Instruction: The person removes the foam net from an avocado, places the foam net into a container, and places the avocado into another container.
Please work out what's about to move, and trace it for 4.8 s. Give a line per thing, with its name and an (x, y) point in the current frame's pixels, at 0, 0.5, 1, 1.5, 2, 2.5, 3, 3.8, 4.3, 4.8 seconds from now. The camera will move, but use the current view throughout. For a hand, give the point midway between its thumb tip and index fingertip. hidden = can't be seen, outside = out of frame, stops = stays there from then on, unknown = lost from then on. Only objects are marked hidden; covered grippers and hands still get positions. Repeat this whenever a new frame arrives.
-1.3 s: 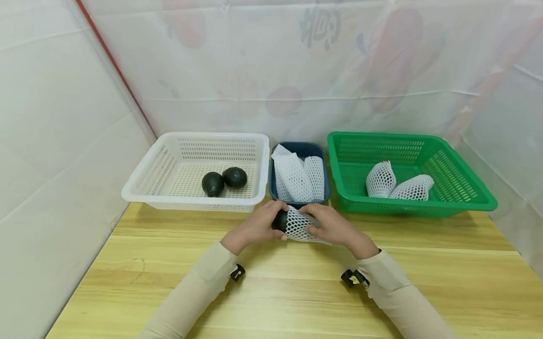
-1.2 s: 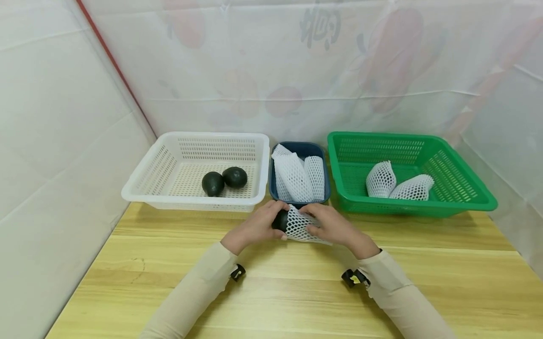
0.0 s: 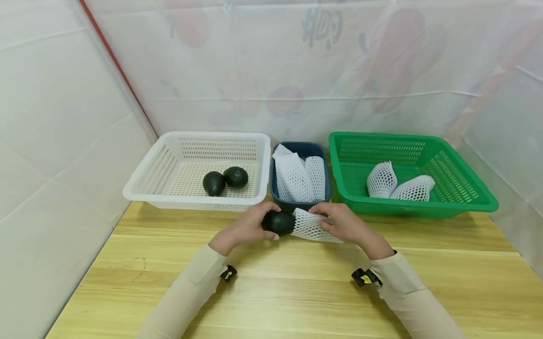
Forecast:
dark green avocado: (279, 223) (273, 225) (272, 225) (268, 230) (262, 230) (256, 228) (252, 229) (252, 226) (251, 219) (247, 209)
white foam net: (315, 226) (319, 227) (317, 227) (320, 218) (324, 197) (323, 172) (312, 164) stops
left hand: (282, 227) (275, 229) (274, 230) (269, 234) (262, 234) (257, 233) (253, 234) (253, 231) (250, 222) (246, 212)
right hand: (318, 220) (324, 219) (325, 221) (332, 210) (337, 188) (342, 162) (336, 152) (330, 167) (319, 179) (308, 186)

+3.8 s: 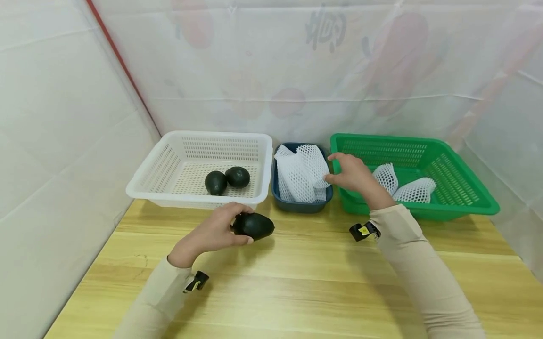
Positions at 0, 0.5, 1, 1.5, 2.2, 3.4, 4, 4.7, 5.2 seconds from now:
dark green avocado: (254, 225) (252, 218) (249, 208) (241, 193) (236, 183) hidden (215, 192) stops
left hand: (254, 230) (252, 221) (248, 211) (241, 196) (236, 183) (256, 189) (271, 193) (284, 200) (294, 204)
right hand: (332, 168) (320, 179) (309, 187) (298, 191) (287, 194) (309, 189) (328, 184) (351, 177) (366, 177)

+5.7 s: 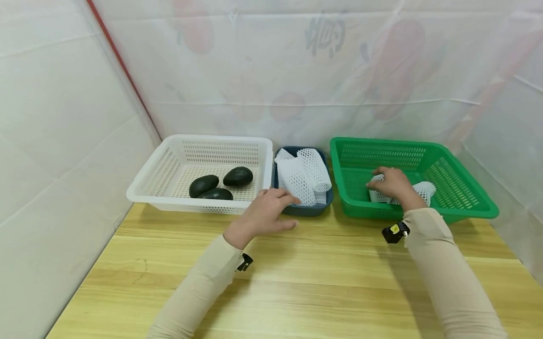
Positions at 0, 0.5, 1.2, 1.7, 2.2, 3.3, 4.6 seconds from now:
dark green avocado: (379, 189) (380, 186) (379, 186) (380, 186) (380, 186) (380, 176) (370, 173)
white foam net: (378, 189) (378, 187) (380, 182) (382, 183) (382, 182) (384, 175) (379, 164)
left hand: (303, 215) (311, 225) (318, 237) (318, 237) (320, 240) (322, 227) (299, 226)

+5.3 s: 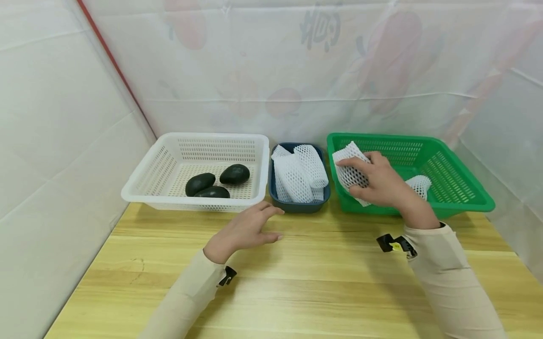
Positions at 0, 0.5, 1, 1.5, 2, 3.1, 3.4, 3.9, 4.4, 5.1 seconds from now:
dark green avocado: (353, 174) (340, 185) (320, 201) (308, 211) (299, 217) (296, 222) (296, 222) (298, 221) stops
white foam net: (353, 172) (339, 184) (317, 199) (303, 209) (296, 216) (294, 222) (294, 222) (299, 221) stops
left hand: (286, 227) (278, 230) (274, 232) (267, 230) (258, 227) (258, 228) (261, 228) (275, 223) (276, 219) (286, 216)
right hand: (351, 177) (336, 187) (322, 200) (312, 208) (304, 218) (304, 224) (307, 222) (318, 224) (322, 224) (322, 224)

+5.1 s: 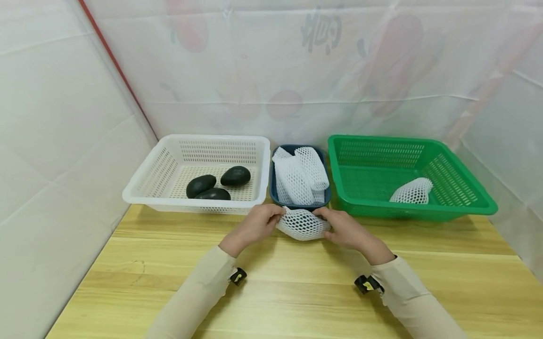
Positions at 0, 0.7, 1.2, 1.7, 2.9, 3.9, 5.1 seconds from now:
dark green avocado: (302, 224) (301, 224) (300, 223) (295, 223) (291, 223) (290, 224) (286, 225)
right hand: (323, 226) (320, 225) (320, 225) (326, 226) (331, 225) (312, 226) (305, 227)

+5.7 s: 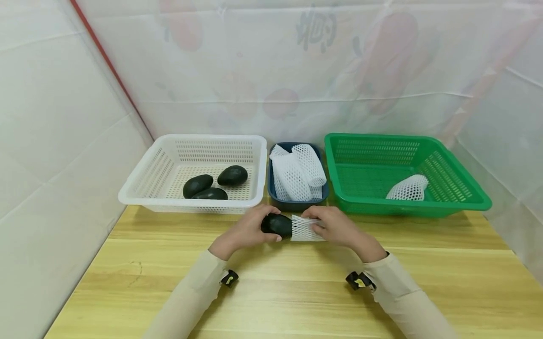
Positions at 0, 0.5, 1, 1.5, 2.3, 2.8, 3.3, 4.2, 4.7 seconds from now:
dark green avocado: (278, 226) (272, 227) (268, 231) (264, 229) (251, 210) (240, 195) (233, 189) (228, 184) (232, 192)
white foam net: (309, 229) (316, 228) (315, 215) (319, 198) (313, 167) (312, 165) (312, 165) (313, 159) (313, 159)
left hand: (283, 228) (276, 230) (271, 235) (267, 231) (252, 212) (240, 197) (234, 192) (229, 184) (227, 181)
right hand: (311, 224) (319, 224) (323, 212) (324, 187) (327, 150) (324, 149) (320, 159) (292, 182) (282, 192)

